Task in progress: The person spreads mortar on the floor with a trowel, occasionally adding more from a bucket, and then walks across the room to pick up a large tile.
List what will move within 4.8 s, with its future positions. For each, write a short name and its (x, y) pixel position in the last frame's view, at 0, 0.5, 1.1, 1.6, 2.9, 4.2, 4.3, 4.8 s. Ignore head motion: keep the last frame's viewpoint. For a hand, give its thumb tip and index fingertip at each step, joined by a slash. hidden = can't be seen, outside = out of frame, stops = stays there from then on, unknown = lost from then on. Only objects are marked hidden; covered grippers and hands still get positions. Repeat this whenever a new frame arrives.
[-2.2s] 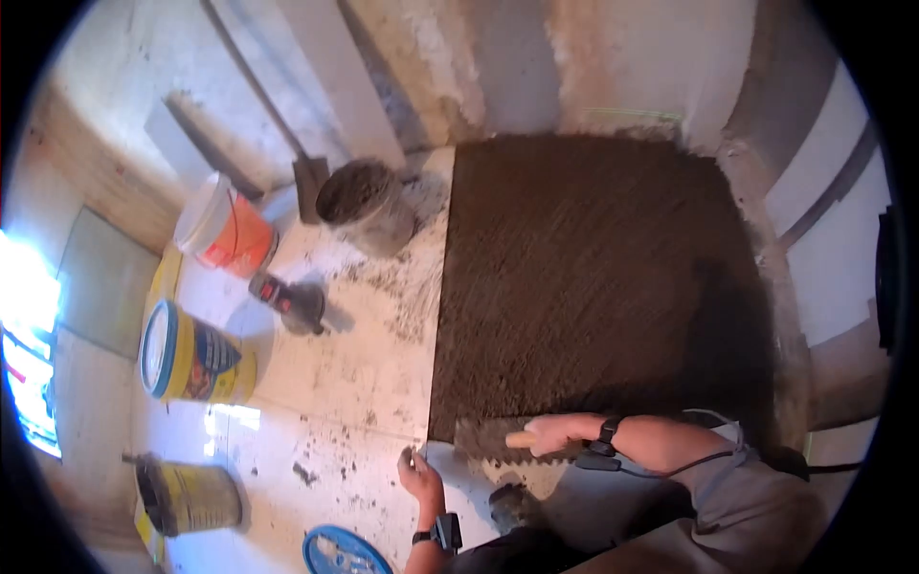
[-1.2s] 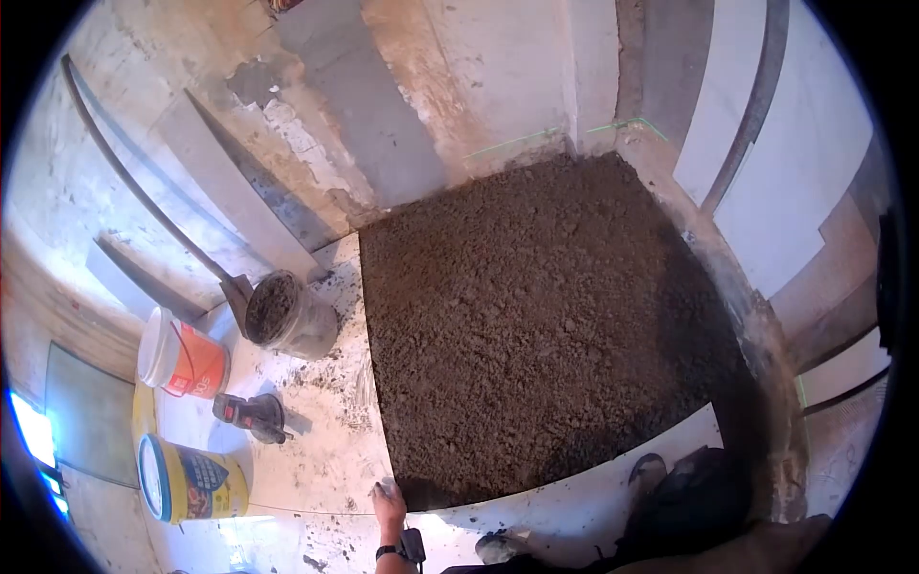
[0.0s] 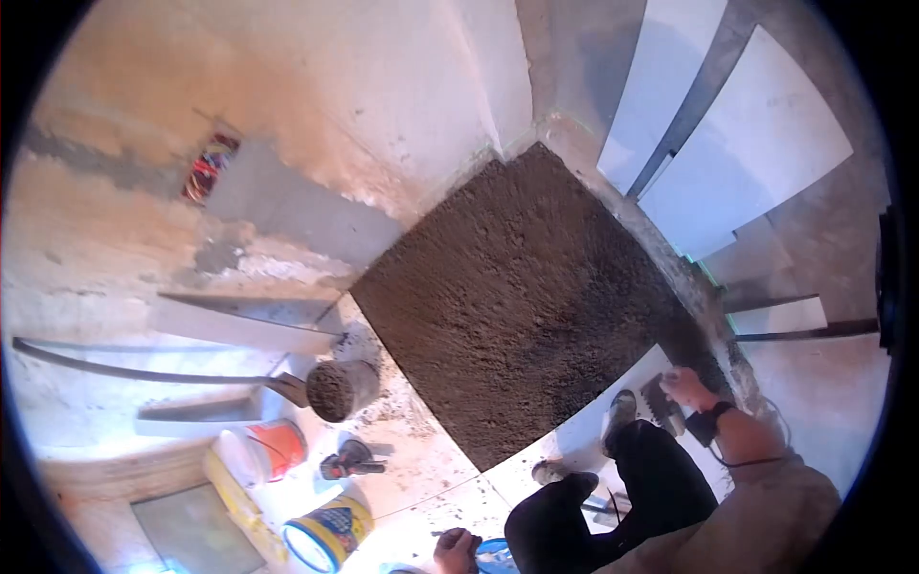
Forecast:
notched trowel with wooden handle: (662, 405) (662, 405) (662, 405) (662, 405) (338, 378) (334, 384) (340, 378) (438, 309)
left hand: (469, 535)/(464, 528) (417, 486)/(416, 478) (337, 437)/(337, 432) (421, 435)/(427, 435) (412, 409)/(420, 408) (406, 404)/(412, 401) (408, 403)/(414, 401) (422, 401)/(430, 403)
right hand: (662, 385)/(667, 387) (612, 397)/(612, 398) (365, 404)/(374, 407) (610, 438)/(615, 441) (340, 395)/(347, 384) (337, 395)/(342, 388) (342, 390)/(346, 384) (438, 329)/(444, 326)

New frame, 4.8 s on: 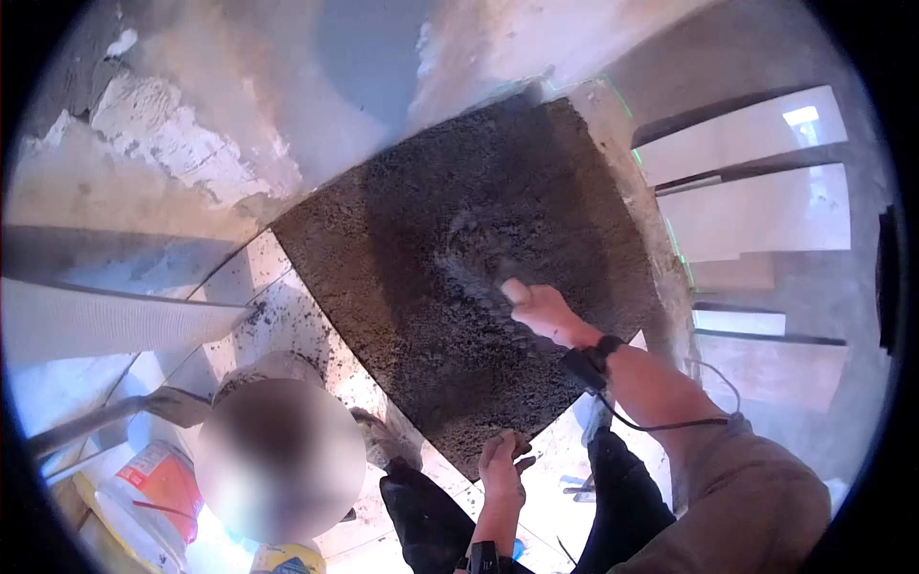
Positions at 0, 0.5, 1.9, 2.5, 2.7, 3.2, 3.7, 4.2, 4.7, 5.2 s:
notched trowel with wooden handle: (495, 280) (515, 264) (274, 421) (312, 429) (353, 410) (499, 364) (608, 298) (476, 401) (274, 429) (273, 511)
left hand: (508, 435)/(511, 434) (491, 434)/(497, 432) (431, 451)/(438, 437) (458, 445)/(461, 430) (486, 445)/(486, 435) (501, 435)/(502, 432) (515, 434)/(515, 430) (481, 448)/(485, 443) (343, 493)/(350, 487) (358, 493)/(365, 480)
right hand: (517, 316)/(519, 310) (517, 297)/(524, 294) (278, 453)/(282, 447) (331, 465)/(340, 445) (376, 454)/(380, 432) (528, 397)/(534, 380) (622, 335)/(632, 317) (529, 462)/(533, 434) (255, 460)/(287, 465) (449, 418)/(462, 418)

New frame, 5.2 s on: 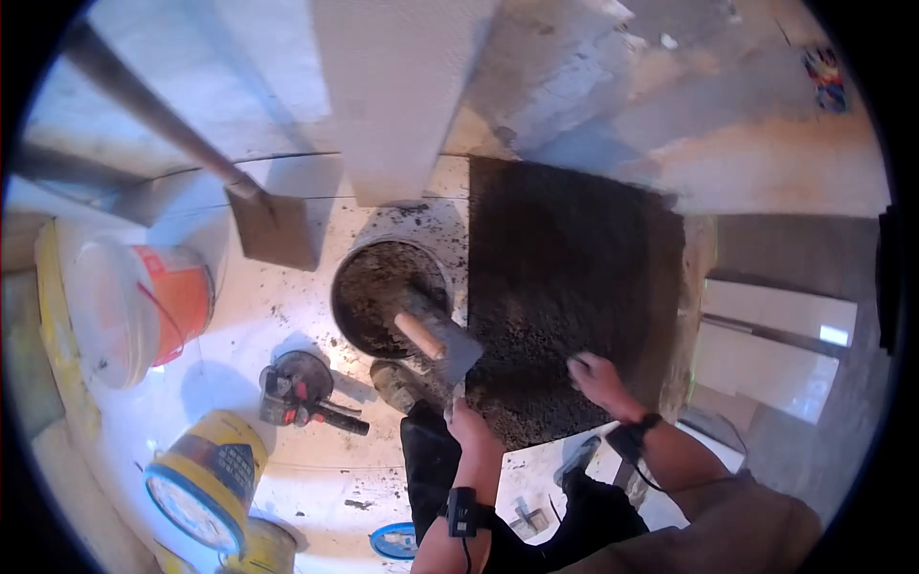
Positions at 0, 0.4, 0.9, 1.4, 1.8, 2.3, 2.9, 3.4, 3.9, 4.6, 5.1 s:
left hand: (458, 397)/(462, 390) (275, 479)/(284, 467) outside outside outside outside outside outside outside outside outside
right hand: (572, 364)/(573, 371) (634, 467)/(637, 471) outside/(584, 571) outside/(703, 565) (714, 431)/(719, 426) (646, 572)/(652, 537) outside (270, 486)/(305, 472) (168, 503)/(183, 499) outside outside

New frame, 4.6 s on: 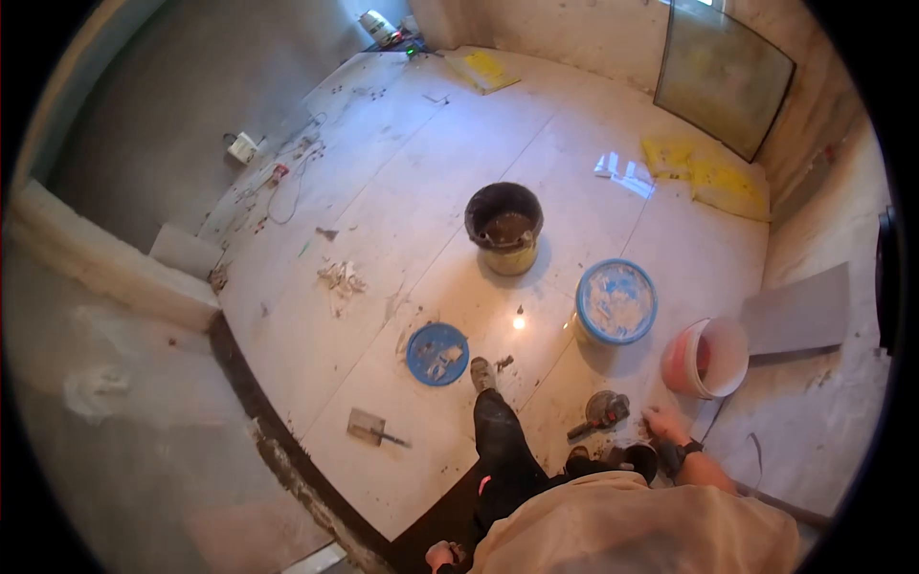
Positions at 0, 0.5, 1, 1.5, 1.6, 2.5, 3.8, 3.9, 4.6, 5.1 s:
large white floor tile: (184, 250) (184, 250) (184, 250) (184, 250) (184, 250) (184, 250) (184, 250) (184, 250) (172, 276) (170, 276)
left hand: (445, 541)/(449, 543) (338, 326)/(339, 326) (325, 363)/(331, 368) (322, 312)/(330, 316) (309, 306)/(316, 310) (245, 222)/(250, 227) (203, 211)/(207, 213) (195, 211)/(200, 213) (176, 228)/(179, 233) (170, 227)/(172, 231)
right hand: (645, 410)/(643, 416) (597, 334)/(597, 340) (531, 237)/(533, 244) (325, 137)/(330, 141) (318, 144)/(323, 147) (277, 123)/(279, 124) (201, 179)/(202, 177) (183, 194)/(183, 194) (156, 231)/(157, 231) (136, 282)/(138, 281)

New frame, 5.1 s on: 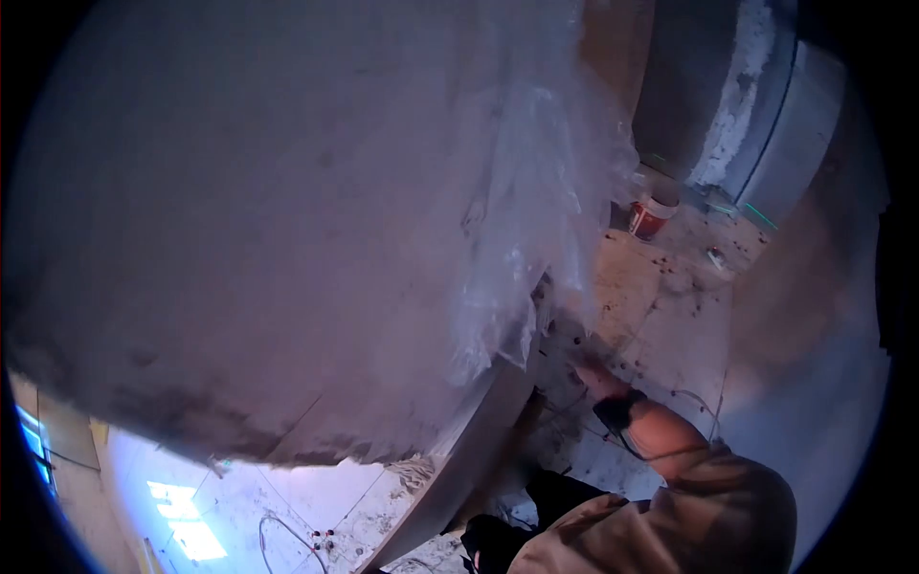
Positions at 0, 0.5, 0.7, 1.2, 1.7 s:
large white floor tile: (471, 438) (485, 451) (497, 457) (496, 484) (521, 495)
left hand: (350, 551)/(360, 542) (376, 569)/(386, 560) outside/(392, 572) outside outside
right hand: (568, 352)/(566, 363) (575, 300)/(565, 310) (596, 301)/(584, 307) (582, 310)/(563, 322) (610, 327)/(595, 336)

